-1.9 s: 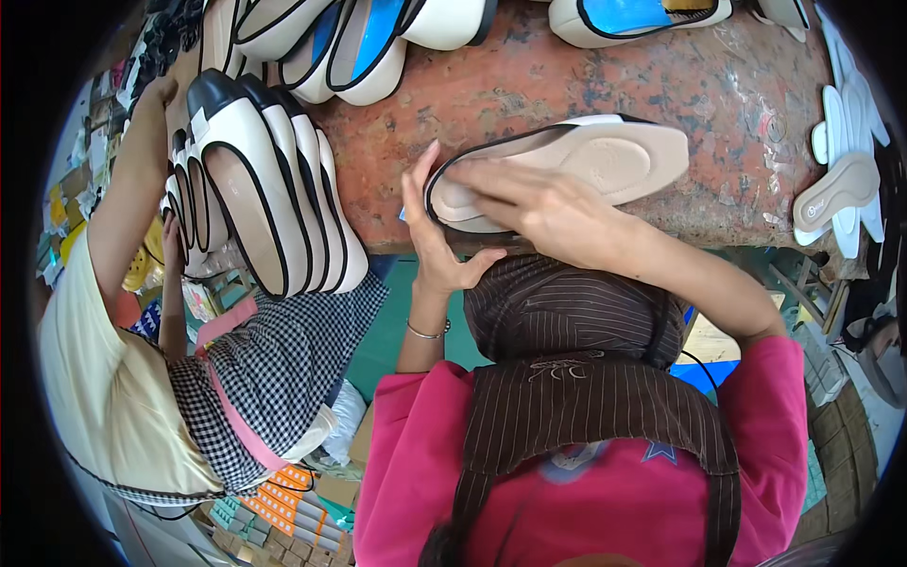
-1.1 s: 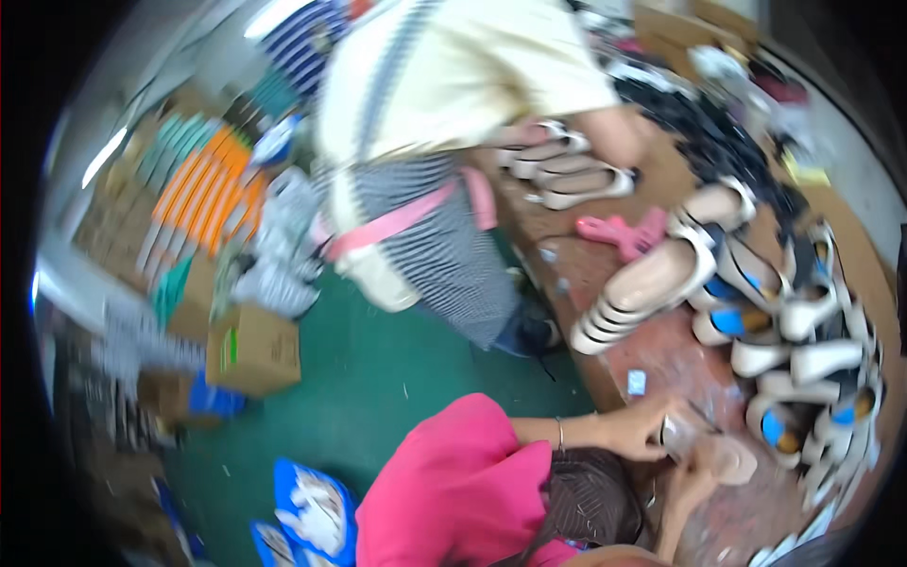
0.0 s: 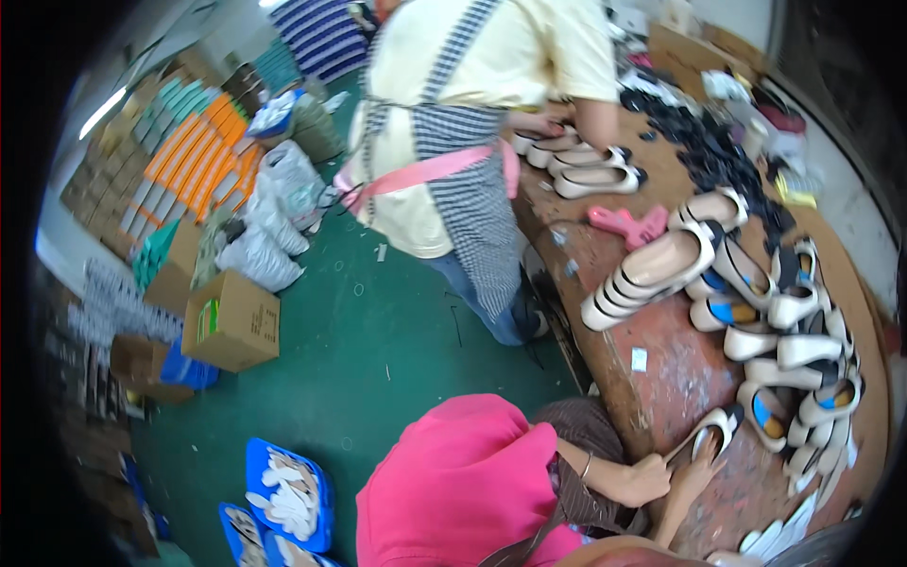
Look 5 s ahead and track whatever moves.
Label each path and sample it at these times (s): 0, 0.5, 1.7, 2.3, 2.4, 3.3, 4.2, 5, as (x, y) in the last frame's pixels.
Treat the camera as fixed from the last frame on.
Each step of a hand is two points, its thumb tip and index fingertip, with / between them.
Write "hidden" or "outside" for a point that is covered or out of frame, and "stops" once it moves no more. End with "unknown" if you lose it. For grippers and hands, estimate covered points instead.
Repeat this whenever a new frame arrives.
cream shoe with black toe: (701, 444) (703, 436) (687, 434) (669, 188) (651, 206) (650, 219) (691, 237) (691, 237)
beige insole with white underside: (694, 451) (692, 444) (671, 447) (663, 189) (648, 200) (644, 214) (686, 238) (686, 238)
beige insole with white underside: (742, 564) (742, 564) (742, 564) (731, 556) (731, 557) (764, 484) stops
beige insole with white underside: hidden hidden hidden hidden hidden (764, 564) outside (717, 493)
left hand: (643, 494)/(647, 487) (639, 487)/(650, 476) (640, 482)/(662, 461) (629, 226)/(636, 207) (612, 237)/(621, 222) (629, 265)/(610, 217) (754, 311)/(759, 288) (767, 291)/(770, 285)
right hand: (691, 456)/(711, 435) (697, 443)/(718, 431) (693, 419)/(695, 416) (732, 553)/outside (731, 554)/outside (763, 557)/(775, 557) (800, 566)/(804, 554) (754, 488)/(746, 464)

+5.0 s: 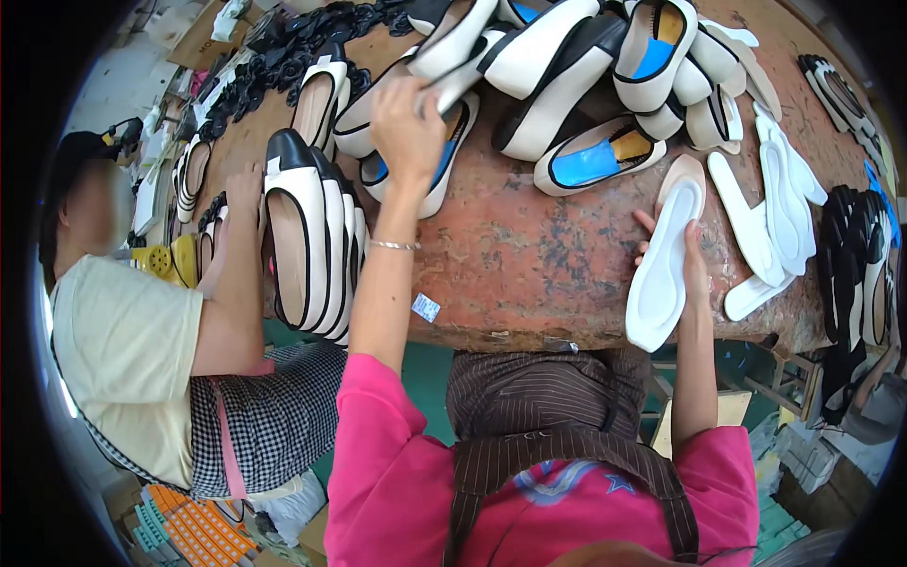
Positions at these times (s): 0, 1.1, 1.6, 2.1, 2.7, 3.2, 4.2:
beige insole with white underside: (663, 265) (673, 285) (674, 288) (677, 288) (689, 291) (625, 281) (544, 298)
cream shoe with black toe: (453, 50) (442, 8) (514, 55) (510, 88) stops
cream shoe with black toe: hidden hidden (566, 26) (553, 18) (573, 3) (528, 286) (537, 289)
left hand: (432, 92)/(425, 84) (398, 14)/outside (549, 99)/(565, 84) (514, 26)/(524, 6) (389, 26)/outside (490, 320)/(469, 286) (515, 345)/(421, 280)
right hand: (695, 219)/(658, 202) (714, 248)/(681, 226) (714, 252)/(679, 229) (715, 252)/(681, 232) (731, 259)/(673, 240) (619, 299)/(606, 282) (503, 315)/(490, 300)

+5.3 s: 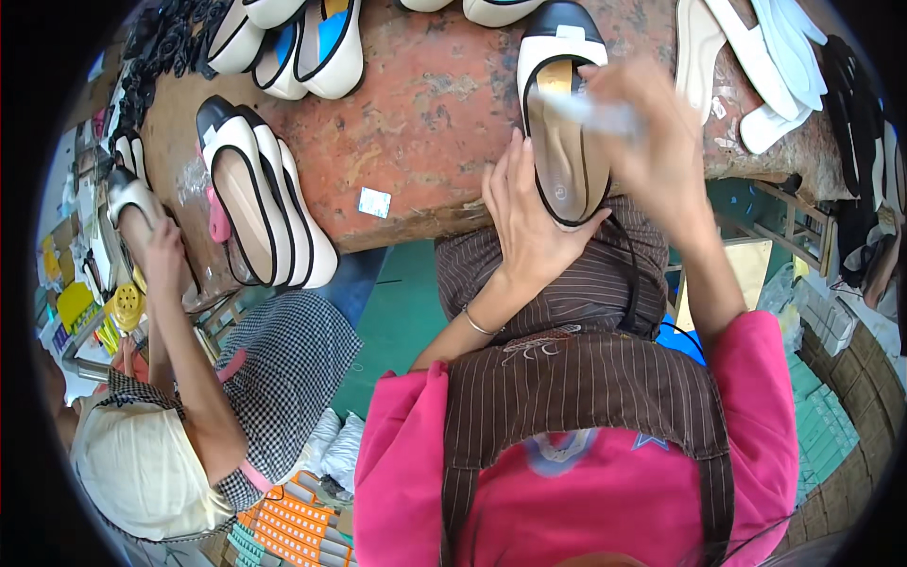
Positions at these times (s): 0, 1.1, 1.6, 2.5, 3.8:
beige insole with white underside: (570, 149) (560, 140) (547, 144) (229, 231) (221, 183)
cream shoe with black toe: (564, 113) (564, 105) (561, 106) (230, 213) (220, 153)
left hand: (595, 208)/(531, 141) (590, 201)/(516, 131) (579, 200)/(519, 132) (280, 273)/(256, 262) unknown
right hand: (599, 121)/(600, 96) (531, 108)/(549, 68) (538, 94)/(552, 95) unknown

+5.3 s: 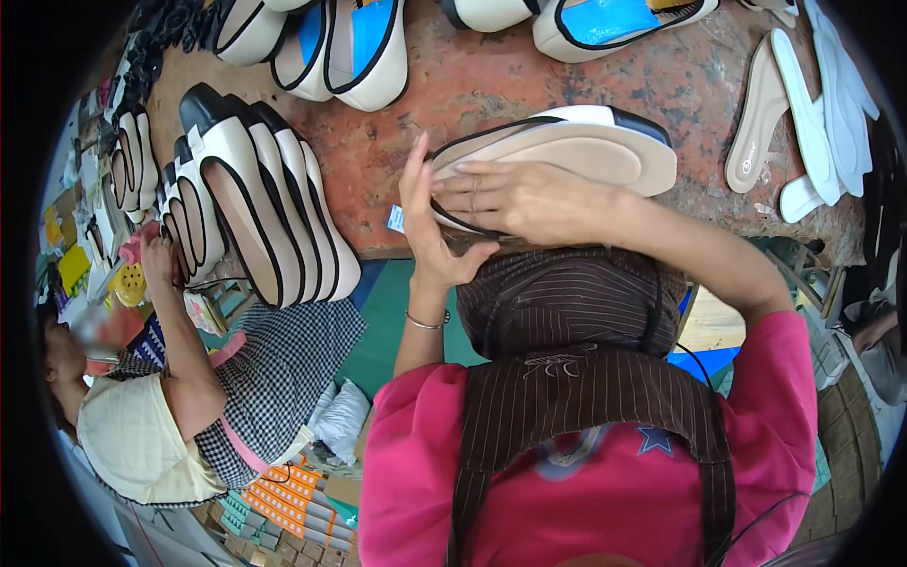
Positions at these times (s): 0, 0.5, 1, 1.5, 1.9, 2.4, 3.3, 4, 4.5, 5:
beige insole with white underside: (560, 173) (554, 159) (626, 226) (623, 195) (620, 188) (598, 185) (234, 201) (219, 228) stops
cream shoe with black toe: (553, 163) (538, 134) (618, 153) (623, 150) (620, 144) (604, 148) (228, 180) (213, 197) stops
beige insole with white underside: hidden hidden hidden hidden hidden hidden hidden (852, 115) (802, 205) (612, 151)
cream shoe with black toe: hidden hidden hidden hidden hidden hidden hidden hidden outside (531, 153)
left hand: (504, 240)/(414, 150) (482, 206)/(443, 182) (623, 248)/(568, 183) (627, 254)/(563, 171) (624, 245)/(566, 168) (612, 244)/(584, 184) (297, 243)/(269, 262) (531, 48)/outside outside (486, 216)/(452, 179)
right hand: (496, 232)/(456, 209) (545, 190)/(514, 168) (628, 254)/(617, 210) (616, 168)/(623, 113) (609, 132)/(628, 89) (596, 128)/(604, 121) outside unknown

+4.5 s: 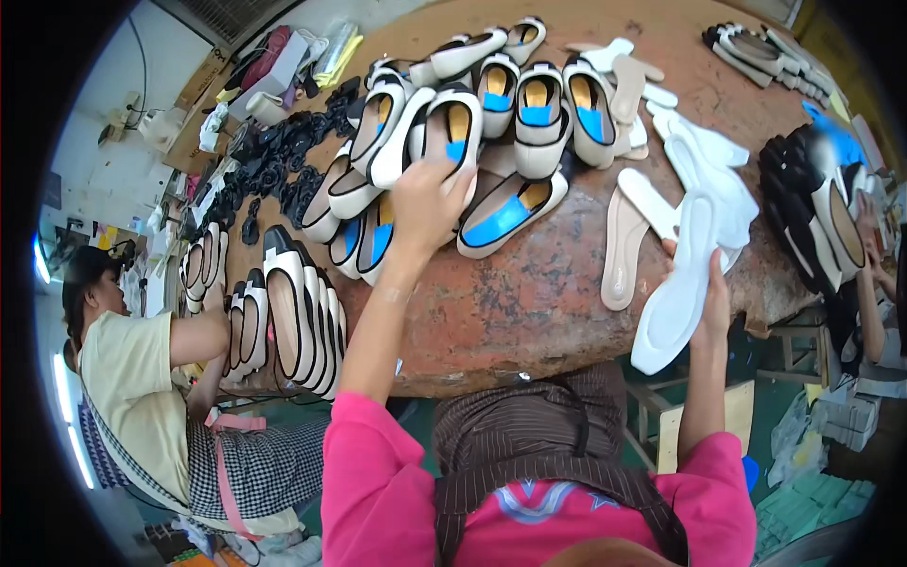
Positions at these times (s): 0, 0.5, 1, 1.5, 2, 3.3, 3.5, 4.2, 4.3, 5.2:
beige insole with white underside: (677, 283) (517, 309) (492, 331) (495, 301) (516, 275) (538, 291) (532, 303) (516, 336) (511, 341) hidden
cream shoe with black toe: (451, 142) (475, 325) (489, 331) (490, 300) (520, 272) (540, 276) (533, 297) (519, 313) (512, 317) (398, 314)
left hand: (473, 175)/(456, 176) (444, 359)/(420, 330) (450, 365)/(381, 322) (449, 332)/(440, 315) (516, 354)/(482, 321) (562, 366)/(546, 355) (533, 380)/(522, 374) (528, 390)/(525, 356) (524, 390)/(518, 359) (453, 215)/(449, 185)
right hand: (718, 247)/(681, 229) (483, 335)/(471, 324) (454, 356)/(441, 338) (461, 336)/(444, 329) (526, 228)/(524, 201) (543, 280)/(540, 262) (524, 302)/(518, 284) (504, 296)/(514, 297) (502, 295)/(510, 294) (654, 187)/(652, 182)

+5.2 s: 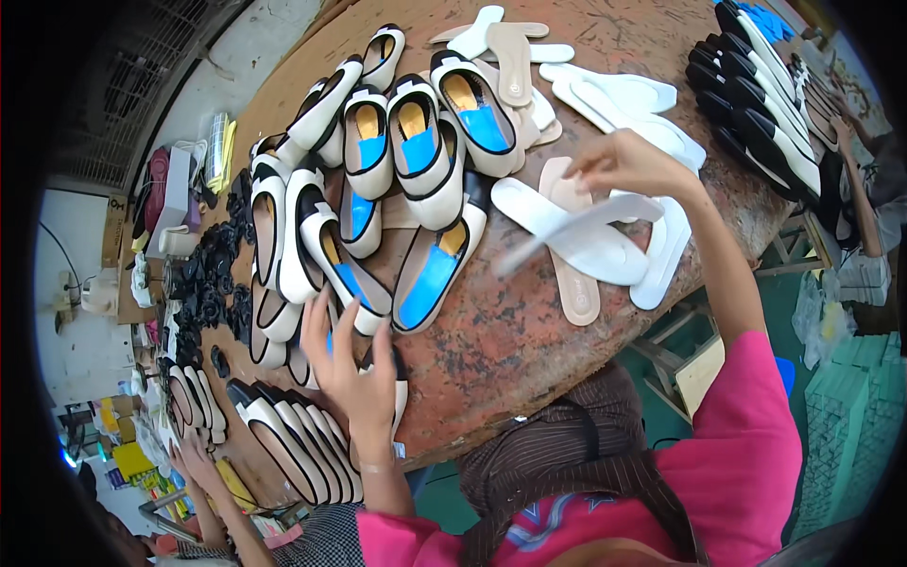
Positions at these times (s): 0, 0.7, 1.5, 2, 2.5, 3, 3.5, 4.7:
beige insole with white underside: (578, 231) (548, 273) stops
cream shoe with black toe: (340, 262) (358, 205) (312, 231) hidden hidden hidden hidden hidden
beige insole with white underside: hidden outside (596, 340) (505, 373) (478, 402) (478, 395) (472, 371) (496, 379)
cream shoe with black toe: (415, 130) (415, 130) (408, 185) (447, 407) (457, 408) (455, 406) (481, 381) (489, 361)
left hand: (374, 324)/(354, 301) (325, 306)/(311, 303) (427, 191)/(404, 178) (444, 444)/(424, 434) (469, 456)/(375, 442) (429, 439)/(418, 431) (519, 419)/(466, 403) (537, 405)/(469, 382)
right hand: (582, 178)/(578, 170) outside (619, 275)/(558, 276) (494, 408)/(470, 400) (460, 434)/(445, 427) (454, 443)/(433, 434) (442, 329)/(441, 278) (467, 333)/(466, 311)

